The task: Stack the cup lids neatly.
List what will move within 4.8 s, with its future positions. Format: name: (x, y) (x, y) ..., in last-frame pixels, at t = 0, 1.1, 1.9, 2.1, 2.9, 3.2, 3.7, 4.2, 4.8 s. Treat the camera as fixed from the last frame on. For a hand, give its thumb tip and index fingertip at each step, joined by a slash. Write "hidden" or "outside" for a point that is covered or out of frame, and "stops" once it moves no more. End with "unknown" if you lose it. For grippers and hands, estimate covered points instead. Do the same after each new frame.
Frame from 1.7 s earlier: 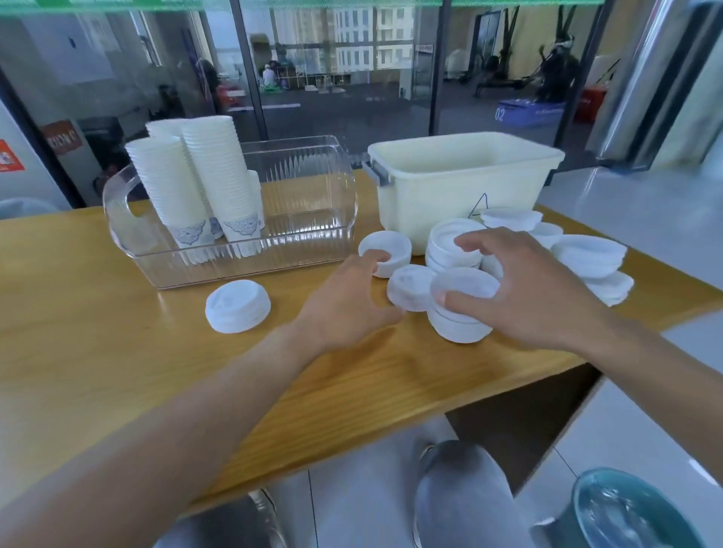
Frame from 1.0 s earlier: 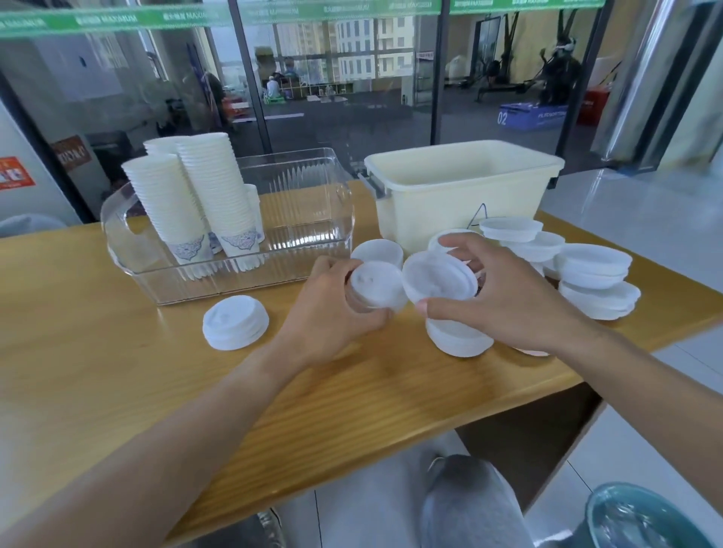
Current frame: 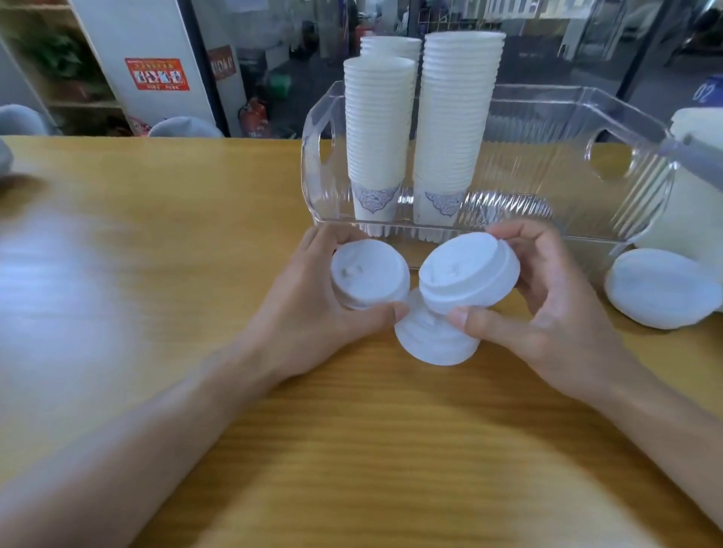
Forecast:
stack of white cup lids: (436, 334) (436, 334) (417, 326) (420, 318) (419, 319) (416, 316) (412, 310) (425, 318) (428, 321)
small bunch of white lids: (369, 273) (365, 269) (423, 299) (426, 298) hidden hidden hidden hidden hidden
small bunch of white lids: (468, 272) (435, 309) hidden hidden hidden hidden hidden hidden hidden
small bunch of white lids: (662, 288) (662, 288) (662, 288) (662, 288) (662, 288) (662, 288) (662, 288) (646, 278) (622, 283)
left hand: (403, 314)/(372, 240) (383, 305)/(363, 235) (457, 359)/(425, 270) (445, 356)/(424, 259) (436, 374)/(423, 279) (437, 372)/(420, 270) (428, 370)/(411, 269) (439, 381)/(428, 272) (438, 381)/(431, 275)
right hand: (457, 325)/(482, 240) (406, 367)/(426, 264) (403, 381)/(426, 245) (436, 373)/(436, 247) (444, 313)/(430, 263) (450, 298)/(448, 247) (613, 264)/(624, 229) (608, 298)/(664, 245) (584, 284)/(642, 232)

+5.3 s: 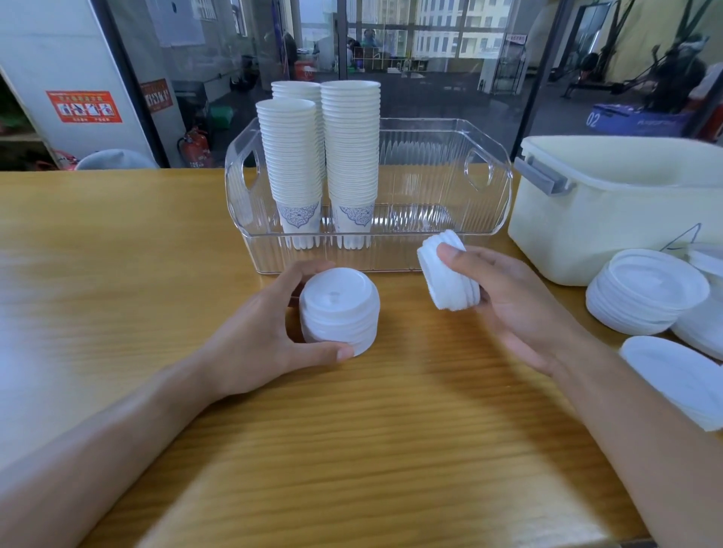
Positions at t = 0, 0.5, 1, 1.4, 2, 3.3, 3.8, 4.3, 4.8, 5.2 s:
stack of white cup lids: (340, 312) (326, 306) (326, 310) (327, 311) (330, 312) (345, 342) (352, 327) (352, 340) (354, 343) (358, 323)
small bunch of white lids: (448, 271) (421, 297) (416, 294) (402, 309) (423, 272) (335, 286) (353, 305) hidden hidden hidden
white plastic cup lid: hidden hidden (448, 318) (428, 329) (428, 329) (428, 329) (428, 285) (336, 289) (335, 293) (339, 297)
left hand: (349, 361)/(338, 271) (343, 350)/(329, 261) (340, 350)/(325, 265) (333, 338)/(324, 268) (344, 340)/(331, 275) (335, 315)/(324, 249) (347, 347)/(340, 279) (363, 350)/(341, 256) (363, 350)/(340, 251) (362, 357)/(341, 253)
right hand: (435, 255)/(429, 255) (404, 332)/(420, 266) (423, 336)/(425, 263) (436, 325)/(423, 271) (392, 303)/(424, 239) (423, 368)/(425, 273) (425, 326)/(430, 255) (320, 323)/(353, 255) (333, 337)/(360, 256) (348, 333)/(352, 256)

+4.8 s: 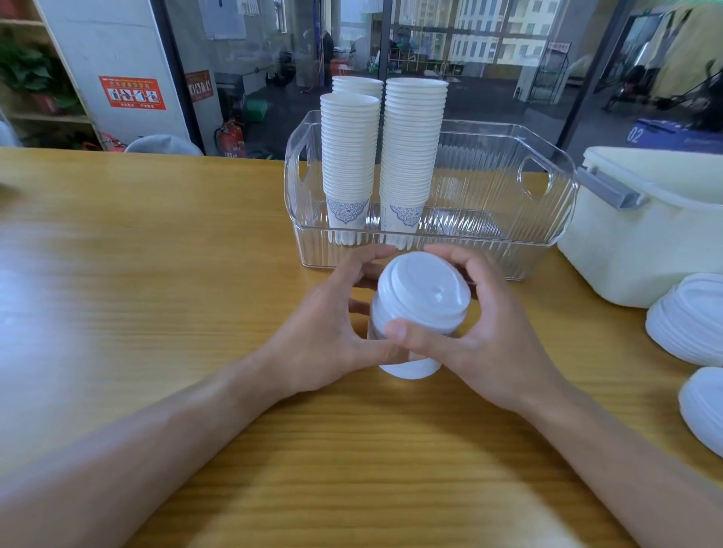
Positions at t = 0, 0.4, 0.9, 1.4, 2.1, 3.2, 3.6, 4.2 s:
stack of white cup lids: (409, 345) (415, 325) (415, 324) (414, 325) (416, 327) stops
small bunch of white lids: (703, 407) (703, 407) (703, 407) (703, 407) (703, 407) (703, 407) (703, 407) outside
left hand: (418, 353)/(398, 250) (415, 359)/(398, 253) (413, 360)/(407, 267) (423, 360)/(408, 266) (408, 346)/(405, 274) (540, 399)/(546, 339) outside outside
right hand: (395, 337)/(421, 256) (410, 334)/(412, 256) (423, 333)/(421, 260) (413, 343)/(422, 272) (423, 349)/(425, 277) (611, 404)/(617, 359) outside outside

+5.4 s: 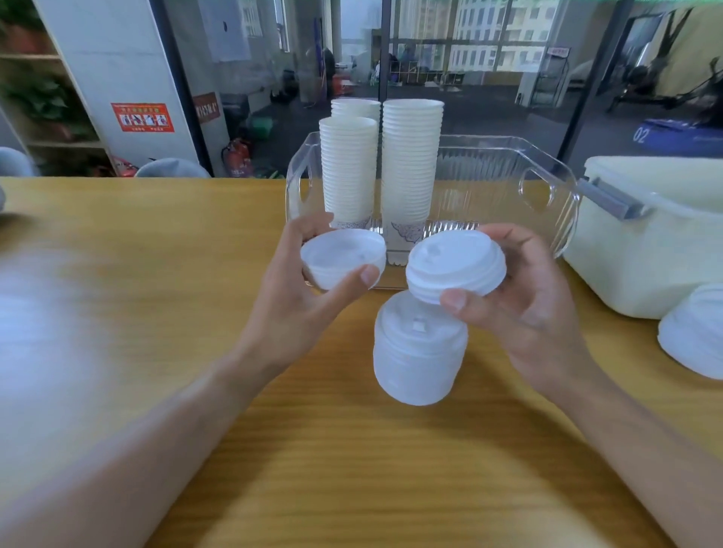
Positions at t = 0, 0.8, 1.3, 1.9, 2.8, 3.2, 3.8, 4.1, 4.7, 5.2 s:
stack of white cup lids: (419, 350) (419, 350) (419, 350) (419, 346) (425, 345) (425, 345) (425, 345) (424, 341) (425, 340) (427, 331)
small bunch of white lids: (343, 258) (354, 266) (349, 259) (353, 262) (366, 254) (403, 254) (400, 252) (411, 281) (419, 271) (392, 234)
small bunch of white lids: (455, 266) (428, 308) (425, 296) (420, 310) (426, 305) hidden hidden hidden hidden hidden
left hand: (372, 269)/(335, 221) (385, 287)/(342, 237) (378, 272)/(332, 231) (372, 277)/(333, 234) (389, 283)/(346, 218) (431, 309)/(381, 210) (416, 292)/(389, 224) (407, 316)/(409, 272) (419, 294)/(406, 247) (384, 255)/(385, 238)
right hand: (447, 304)/(475, 237) (444, 334)/(424, 260) (433, 341)/(430, 261) (411, 358)/(416, 278) (410, 343)/(436, 249) (426, 299)/(450, 243) (477, 275)/(470, 225) (428, 323)/(432, 246) (414, 325)/(441, 239) (422, 332)/(439, 249)

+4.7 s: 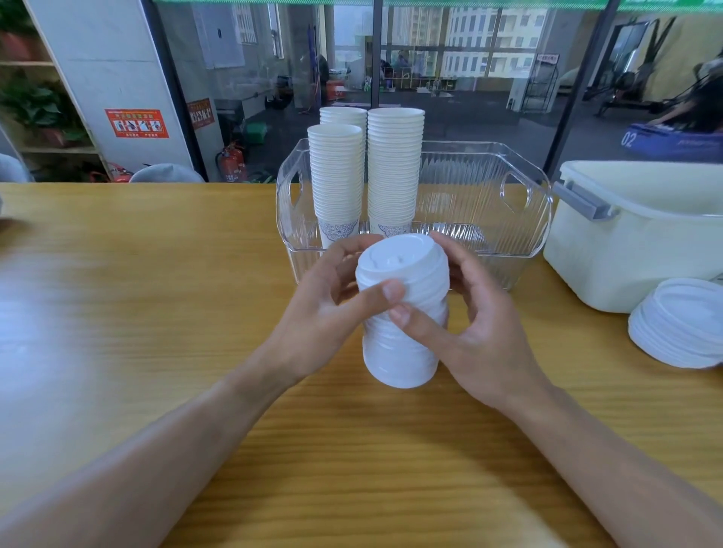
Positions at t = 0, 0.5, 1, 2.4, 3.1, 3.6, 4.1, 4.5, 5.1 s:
stack of white cup lids: (403, 331) (406, 323) (404, 335) (402, 322) (404, 323) (403, 317) (405, 322) (408, 324) (398, 313)
small bunch of white lids: (402, 269) (376, 235) (364, 229) (400, 276) (401, 266) (403, 274) hidden hidden hidden
left hand: (397, 288)/(388, 247) (365, 253)/(369, 238) (352, 242)/(353, 233) (402, 310)/(384, 249) (385, 281)/(384, 252) (399, 299)/(384, 251) (407, 325)/(394, 261) (413, 348)/(394, 265) (405, 360)/(390, 271)
right hand: (392, 317)/(420, 239) (401, 324)/(419, 247) (426, 310)/(425, 250) (393, 338)/(404, 262) (403, 322)/(413, 256) (403, 334)/(414, 253) (430, 296)/(416, 261) (428, 311)/(421, 270) (446, 297)/(434, 249)

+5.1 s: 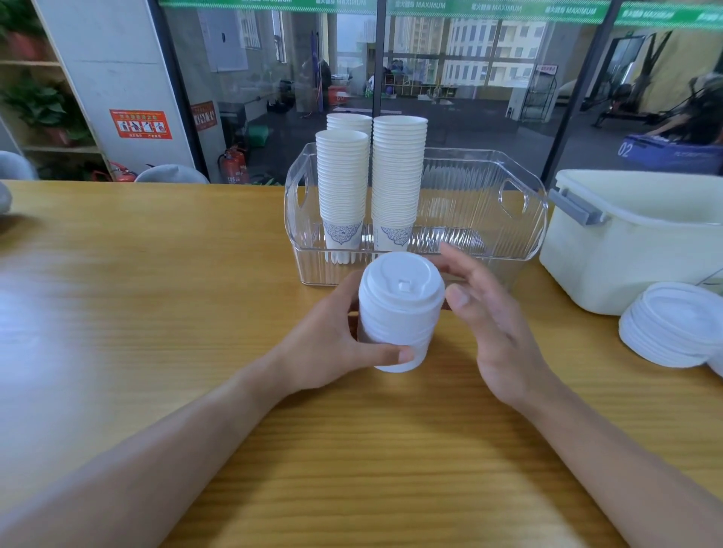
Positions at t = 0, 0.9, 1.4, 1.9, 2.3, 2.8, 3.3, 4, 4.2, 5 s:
stack of white cup lids: (400, 311) (320, 282) stops
stack of white cup lids: (672, 324) (672, 324) (672, 324) (672, 324) (677, 320) (655, 330) (476, 309) (437, 303) (428, 301) (434, 293)
white plastic cup lids: hidden hidden hidden hidden hidden hidden (488, 299) (476, 276) (498, 271) (491, 315)
left hand: (406, 355)/(393, 271) (326, 295)/(308, 255) (368, 289)/(359, 248) (588, 406)/(581, 342) (722, 378)/(661, 294) (698, 382)/(639, 306) (499, 355)/(467, 281) (455, 331)/(427, 270) (452, 325)/(418, 261) (464, 323)/(427, 246)
right hand: (446, 294)/(435, 249) (417, 324)/(413, 303) (449, 331)/(443, 311) (632, 380)/(626, 351) outside (714, 391)/outside (495, 343)/(525, 272) (498, 266)/(473, 261) (530, 238)/(486, 268) (470, 302)/(458, 279)

